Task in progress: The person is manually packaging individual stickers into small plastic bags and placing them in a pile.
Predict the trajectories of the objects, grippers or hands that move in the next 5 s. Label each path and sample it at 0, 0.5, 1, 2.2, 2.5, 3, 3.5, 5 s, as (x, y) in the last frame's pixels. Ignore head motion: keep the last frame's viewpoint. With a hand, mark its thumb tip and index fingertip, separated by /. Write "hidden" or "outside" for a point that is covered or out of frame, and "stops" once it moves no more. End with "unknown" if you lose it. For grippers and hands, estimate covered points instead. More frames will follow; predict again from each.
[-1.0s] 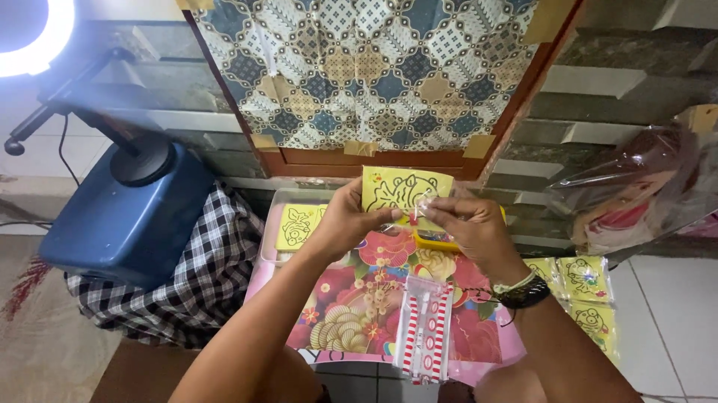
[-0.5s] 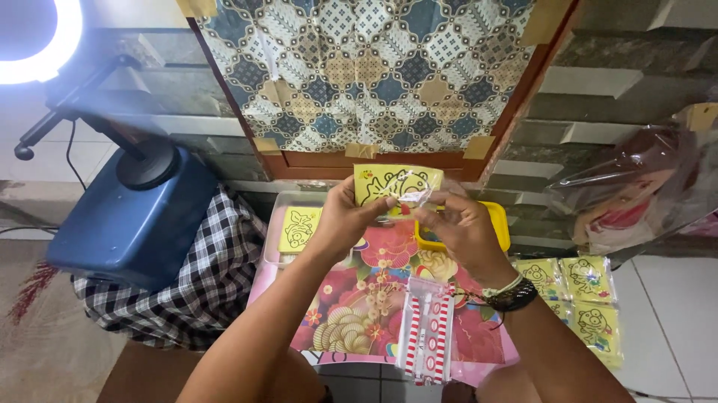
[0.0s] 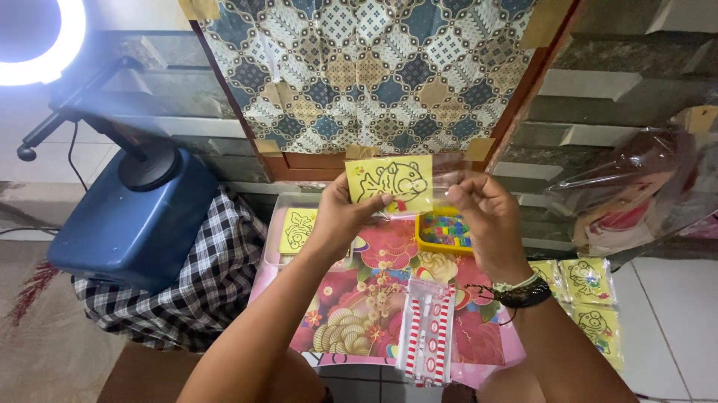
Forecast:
yellow fish sticker in clear plastic bag: (392, 185) (379, 177) (397, 184) (410, 227) (411, 226) (405, 222) (398, 226) (621, 244)
left hand: (390, 196)/(373, 184) (380, 191)/(361, 181) (400, 203)/(383, 182) (392, 194)/(393, 191) (407, 211)/(409, 176) (400, 209)/(403, 183) (389, 216)/(393, 207) (392, 214)/(391, 214)
right hand: (446, 189)/(452, 187) (456, 189)/(476, 156) (442, 195)/(439, 184) (440, 199)/(434, 206) (445, 196)/(438, 201) (424, 213)/(425, 187) (421, 216)/(423, 213) (659, 257)/(676, 268)

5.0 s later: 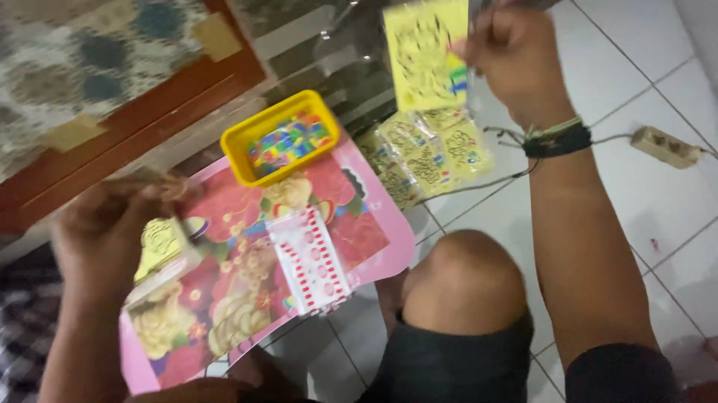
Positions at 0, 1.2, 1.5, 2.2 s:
yellow fish sticker in clear plastic bag: (427, 54) (422, 102) stops
left hand: (153, 196)/(154, 195) (151, 211)/(151, 208) (175, 242)/(177, 232) (141, 294)/(141, 279)
right hand: (456, 50)/(473, 54) (418, 126)/(419, 116) (295, 153)/(288, 151) (293, 203)/(290, 204)

